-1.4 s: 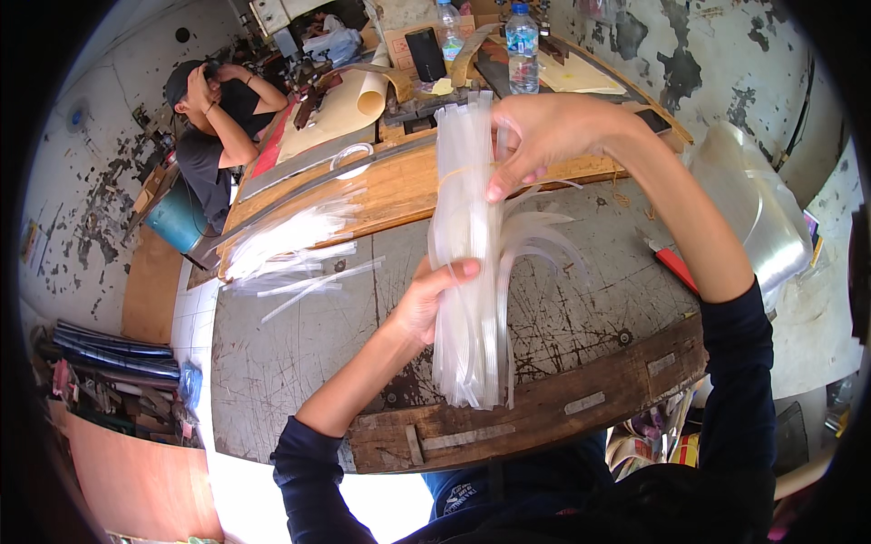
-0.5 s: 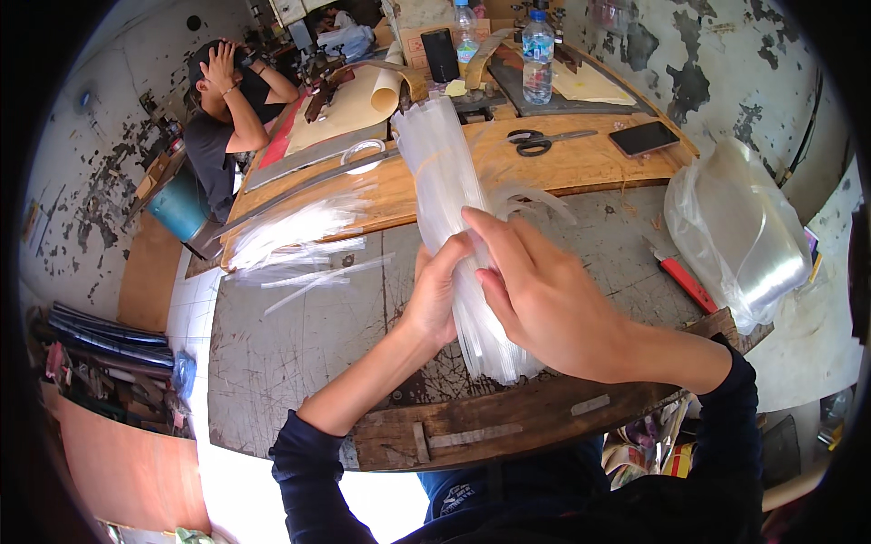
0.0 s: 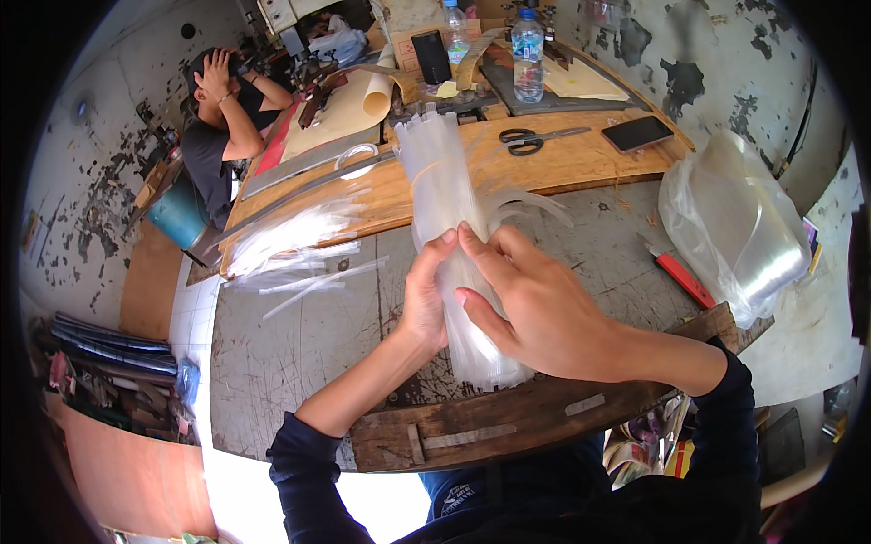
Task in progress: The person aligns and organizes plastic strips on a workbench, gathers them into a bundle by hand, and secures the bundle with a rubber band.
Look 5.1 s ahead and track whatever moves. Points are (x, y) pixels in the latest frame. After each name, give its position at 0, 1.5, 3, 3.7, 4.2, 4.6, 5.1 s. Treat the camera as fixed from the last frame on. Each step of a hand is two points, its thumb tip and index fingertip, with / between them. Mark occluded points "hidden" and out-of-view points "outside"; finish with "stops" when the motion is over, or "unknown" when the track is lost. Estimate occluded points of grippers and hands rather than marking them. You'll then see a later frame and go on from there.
bundle of translucent plastic strips: (456, 245) (474, 251) (418, 264) (425, 253) (405, 238) (394, 244) (450, 252)
thin yellow rubber band: (430, 167) (504, 170) (430, 276) (469, 261) (457, 226) (423, 260) (473, 254)
left hand: (450, 230)/(479, 231) (498, 268)/(493, 246) (429, 231)/(437, 236) (438, 264)/(446, 242) (389, 248)/(419, 225) (374, 241)/(396, 230) (470, 264)/(469, 246)
right hand: (477, 296)/(472, 237) (504, 139)/(530, 146) (482, 325)/(457, 310) (512, 240)/(489, 222) (517, 228)/(506, 220) (491, 301)/(466, 296) (511, 252)/(483, 228)

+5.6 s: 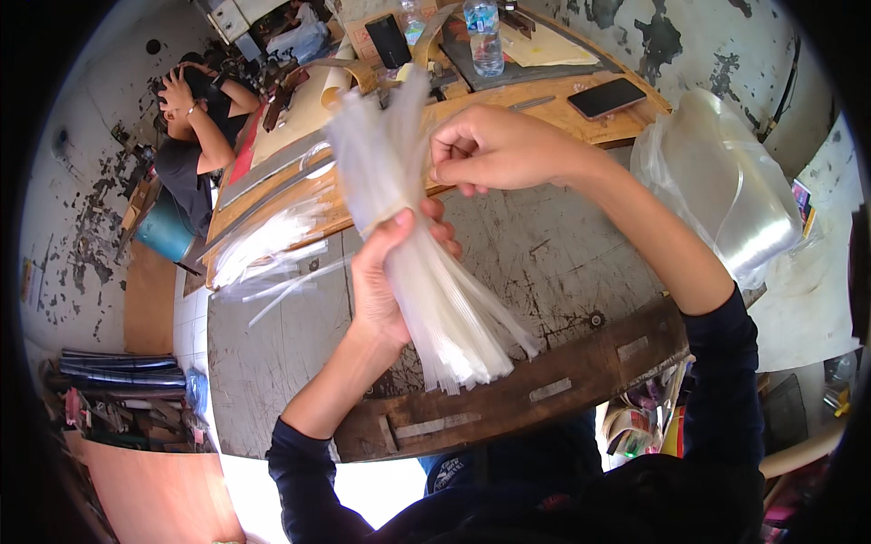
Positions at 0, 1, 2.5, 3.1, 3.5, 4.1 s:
bundle of translucent plastic strips: (412, 245) (362, 247) (417, 260) (425, 264) (390, 224) (430, 239)
thin yellow rubber band: (406, 200) (512, 267) hidden hidden hidden hidden
thin orange rubber band: hidden hidden hidden (603, 175) (545, 200) (457, 224)
left hand: (397, 210)/(425, 203) (382, 273)/(402, 222) (432, 287)/(442, 222) (435, 288)/(434, 229) (378, 208)/(408, 205) (433, 223)/(453, 224)
right hand: (441, 182)/(455, 188) (560, 218)/(488, 209) (633, 192)/(631, 191) (612, 166)/(610, 167) (547, 186)/(544, 189) (464, 224)/(465, 223)

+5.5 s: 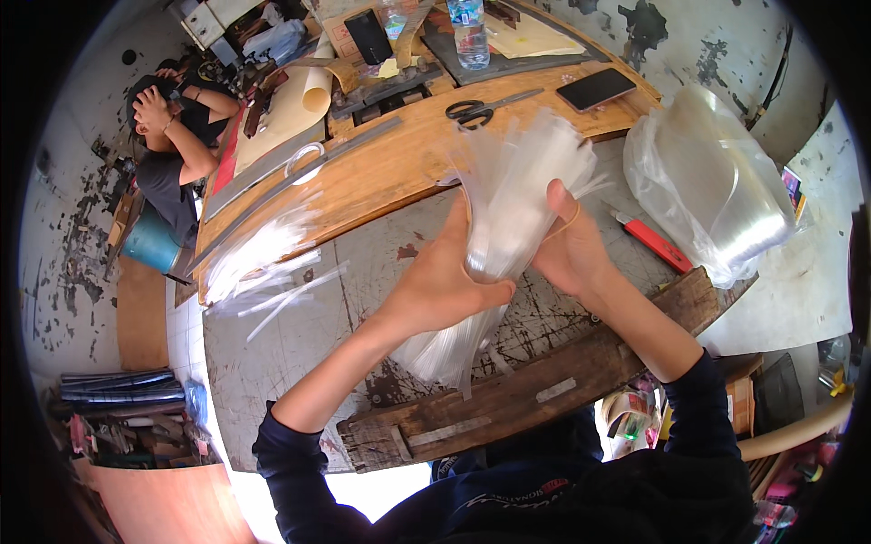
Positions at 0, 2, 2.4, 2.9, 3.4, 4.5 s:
bundle of translucent plastic strips: (497, 252) (552, 228) (562, 226) (557, 221) (552, 218) (412, 378)
thin orange rubber band: (565, 224) hidden hidden (592, 206) (578, 213) (469, 353)
left hand: (513, 283)/(475, 192) (540, 264)/(521, 167) (544, 265)/(528, 153) (559, 230)/(485, 132) (510, 201)/(491, 140) (429, 333)/(429, 304)
right hand: (555, 181)/(495, 169) (542, 188)/(508, 159) (551, 198)/(520, 153) (539, 194)/(524, 154) (526, 212)/(517, 160) (457, 400)/(410, 360)

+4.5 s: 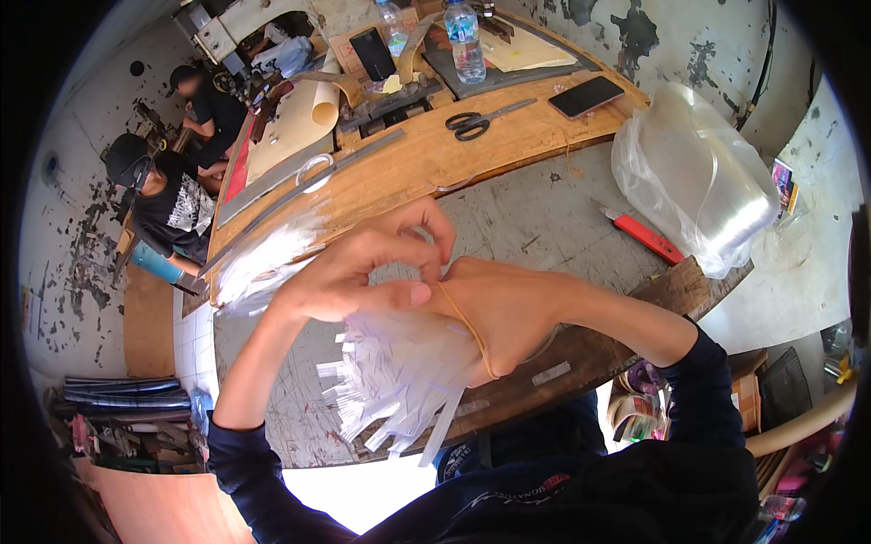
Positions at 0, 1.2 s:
bundle of translucent plastic strips: (415, 354) (483, 187)
thin orange rubber band: (467, 326) (507, 267)
right hand: (456, 375)/(413, 336) (470, 218)/(463, 164)

